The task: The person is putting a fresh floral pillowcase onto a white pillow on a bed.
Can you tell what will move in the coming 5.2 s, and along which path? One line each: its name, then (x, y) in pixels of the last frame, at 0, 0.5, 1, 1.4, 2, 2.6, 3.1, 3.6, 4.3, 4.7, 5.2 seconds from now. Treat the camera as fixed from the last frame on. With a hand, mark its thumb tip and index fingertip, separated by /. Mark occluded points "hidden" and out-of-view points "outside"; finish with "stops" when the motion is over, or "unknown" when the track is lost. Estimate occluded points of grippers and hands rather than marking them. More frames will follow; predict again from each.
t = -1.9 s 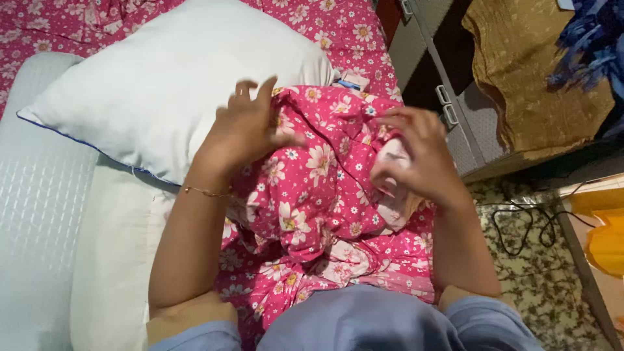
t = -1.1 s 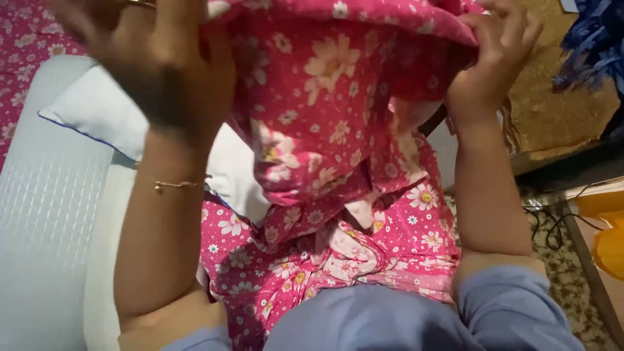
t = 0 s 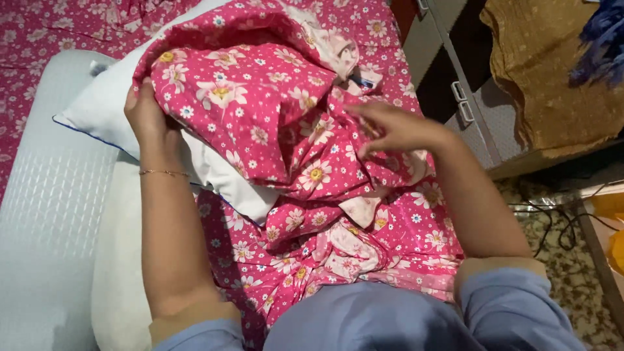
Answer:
pink floral cloth cover: (249, 93) (323, 109) (398, 144) (378, 159) (337, 145) (293, 144) (336, 144) (353, 129) (364, 122) (323, 114) (420, 123)
ruffled pink floral pillowcase: (346, 252) (346, 252) (346, 252) (346, 252) (346, 252) (346, 252) (346, 252) (343, 245) (374, 216) (430, 174) (367, 158)
left hand: (145, 75)/(151, 60) (325, 133)/(332, 105) (354, 189)/(362, 168) (307, 180)/(307, 172) (246, 103)/(256, 111) (220, 63)/(239, 56) (284, 77)/(278, 62) (355, 180)/(384, 126) (360, 167)/(376, 129) (369, 162)/(376, 138) (325, 178)/(336, 176)
right hand: (359, 149)/(341, 103) (401, 111)/(391, 72) (435, 154)/(452, 112) (429, 174)/(422, 139) (413, 147)/(423, 112) (450, 158)/(448, 126) (369, 184)/(368, 140) (375, 261)/(360, 230) (411, 201)/(399, 187) (448, 135)/(425, 115) (427, 62)/(411, 48)

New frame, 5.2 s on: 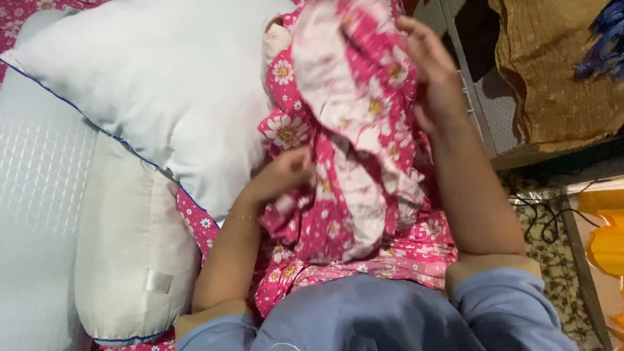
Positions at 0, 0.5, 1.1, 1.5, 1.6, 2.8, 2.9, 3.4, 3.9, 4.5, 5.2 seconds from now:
ruffled pink floral pillowcase: (356, 132) (340, 143) (303, 118) (293, 137) (290, 132) (340, 113) (347, 109) (340, 108) (336, 109) (334, 106) (312, 97)
white pillow with blue piping: (171, 88) (171, 88) (171, 88) (171, 88) (171, 88) (129, 113) (132, 135) (172, 194) (165, 200) (154, 187) (154, 187)
left hand: (316, 157)/(327, 157) (277, 127)/(291, 123) outside (238, 72)/(232, 68) (228, 71)/(221, 66) outside/(16, 144) outside/(10, 196) (118, 197)/(114, 199) (240, 117)/(213, 97) (264, 97)/(242, 102) (224, 40)/(224, 37)
right hand: (419, 35)/(403, 21) (383, 143)/(389, 120) outside (256, 92)/(259, 22) (255, 99)/(254, 41) (366, 67)/(364, 62) (365, 84)/(363, 78) (380, 106)/(378, 97) (401, 104)/(399, 91) (414, 90)/(416, 73) (415, 93)/(421, 72)

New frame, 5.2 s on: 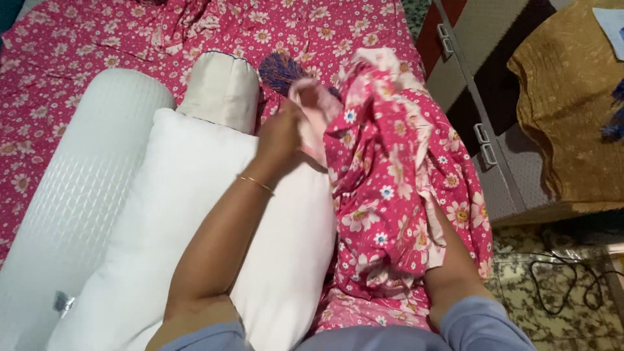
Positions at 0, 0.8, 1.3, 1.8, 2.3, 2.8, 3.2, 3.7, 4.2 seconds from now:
ruffled pink floral pillowcase: (375, 175) (394, 157) (423, 151) (344, 130) (328, 131) (347, 100) (336, 121) (336, 122) (281, 69)
left hand: (298, 116)/(297, 112) (191, 81)/(193, 77) (350, 179)/(344, 134) (205, 91)/(215, 78) (226, 95)/(230, 70) (317, 154)/(324, 129) (340, 198)/(346, 192) (326, 190)/(303, 154) (241, 113)/(212, 97)
right hand: (473, 177)/(477, 155) (469, 180)/(473, 155) (458, 177)/(463, 148) (427, 114)/(433, 87) (381, 129)/(390, 92) (414, 56)/(428, 19) (329, 138)/(324, 100) (345, 128)/(345, 111) (326, 109)/(327, 98)

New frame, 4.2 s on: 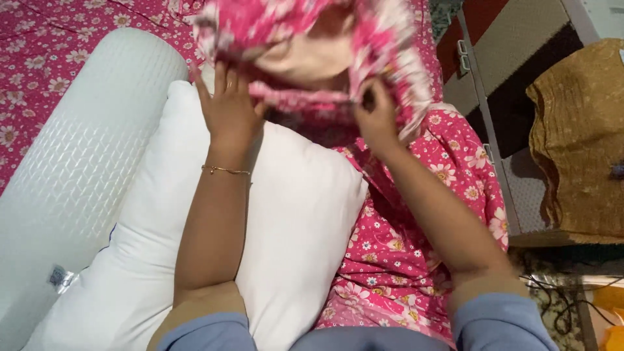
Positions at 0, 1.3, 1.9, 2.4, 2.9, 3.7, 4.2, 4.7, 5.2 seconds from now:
ruffled pink floral pillowcase: (317, 59) (308, 108) (293, 81) (289, 110) (317, 110) (292, 76) (297, 89) (302, 95) (294, 94)
left hand: (268, 99)/(239, 78) (242, 85)/(241, 79) (267, 83)/(264, 83) (256, 97)/(265, 97) (272, 93)/(284, 91) (233, 82)/(224, 77) (228, 87)/(220, 81) (313, 140)/(325, 110) (317, 118)/(315, 111)
right hand: (357, 106)/(361, 95) (330, 194)/(326, 189) (328, 111)/(339, 73) (333, 112)/(317, 110) (346, 137)/(352, 156) (373, 99)/(370, 97) (366, 128)/(368, 126) (358, 142)/(358, 138) (361, 142)/(363, 122)

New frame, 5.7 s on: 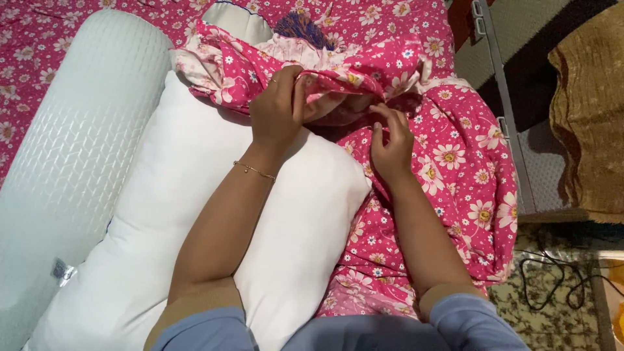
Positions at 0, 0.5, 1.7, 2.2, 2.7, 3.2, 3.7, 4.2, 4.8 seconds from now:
ruffled pink floral pillowcase: (312, 73) (310, 80) (327, 87) (330, 89) (343, 84) (415, 83) (370, 78) (389, 82) (367, 76)
white pillow with blue piping: (215, 214) (215, 214) (216, 209) (215, 212) (222, 213) (267, 195) (250, 193) (252, 199) (254, 204)
left hand: (302, 77)/(299, 69) (313, 83)/(310, 76) (340, 149)/(338, 139) (326, 146)/(316, 131) (331, 145)/(334, 131) (320, 95)/(317, 81) (371, 120)/(381, 108) (311, 75)/(311, 48) (263, 34)/(270, 15)
right hand: (378, 122)/(376, 106) (367, 133)/(363, 130) (347, 166)/(350, 164) (329, 174)/(342, 144) (339, 170)/(337, 146) (388, 148)/(382, 136) (376, 148)/(381, 117) (381, 142)/(378, 117) (383, 142)/(395, 117)

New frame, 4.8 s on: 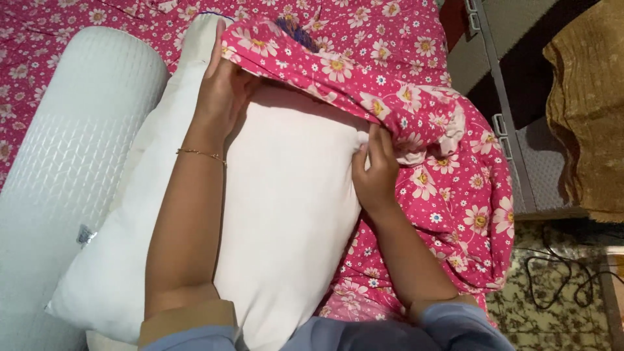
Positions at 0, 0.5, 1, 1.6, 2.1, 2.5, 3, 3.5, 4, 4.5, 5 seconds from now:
ruffled pink floral pillowcase: (341, 83) (324, 69) (332, 86) (330, 92) (324, 102) (315, 98) (317, 88) (324, 92) (294, 99) (309, 99) (311, 94)
white pillow with blue piping: (234, 214) (230, 214) (247, 219) (242, 225) (242, 225) (242, 225) (233, 222) (240, 213) (239, 244) (234, 239) (241, 234)
left hand: (233, 47)/(241, 27) (221, 44)/(225, 33) (239, 87)/(240, 69) (229, 83)/(230, 72) (242, 88)/(237, 77) (228, 85)/(227, 79) (226, 76)/(226, 71) (220, 74)/(220, 63) (224, 147)/(230, 143) (240, 114)/(227, 100) (250, 123)/(211, 124)
right hand: (363, 146)/(373, 121) (358, 147)/(376, 117) (375, 145)/(382, 131) (391, 145)/(394, 141) (380, 190)/(378, 187) (322, 175)/(314, 147) (224, 108)/(230, 94) (250, 125)/(266, 90) (275, 126)/(278, 118) (288, 112)/(295, 94) (296, 101)/(295, 97)

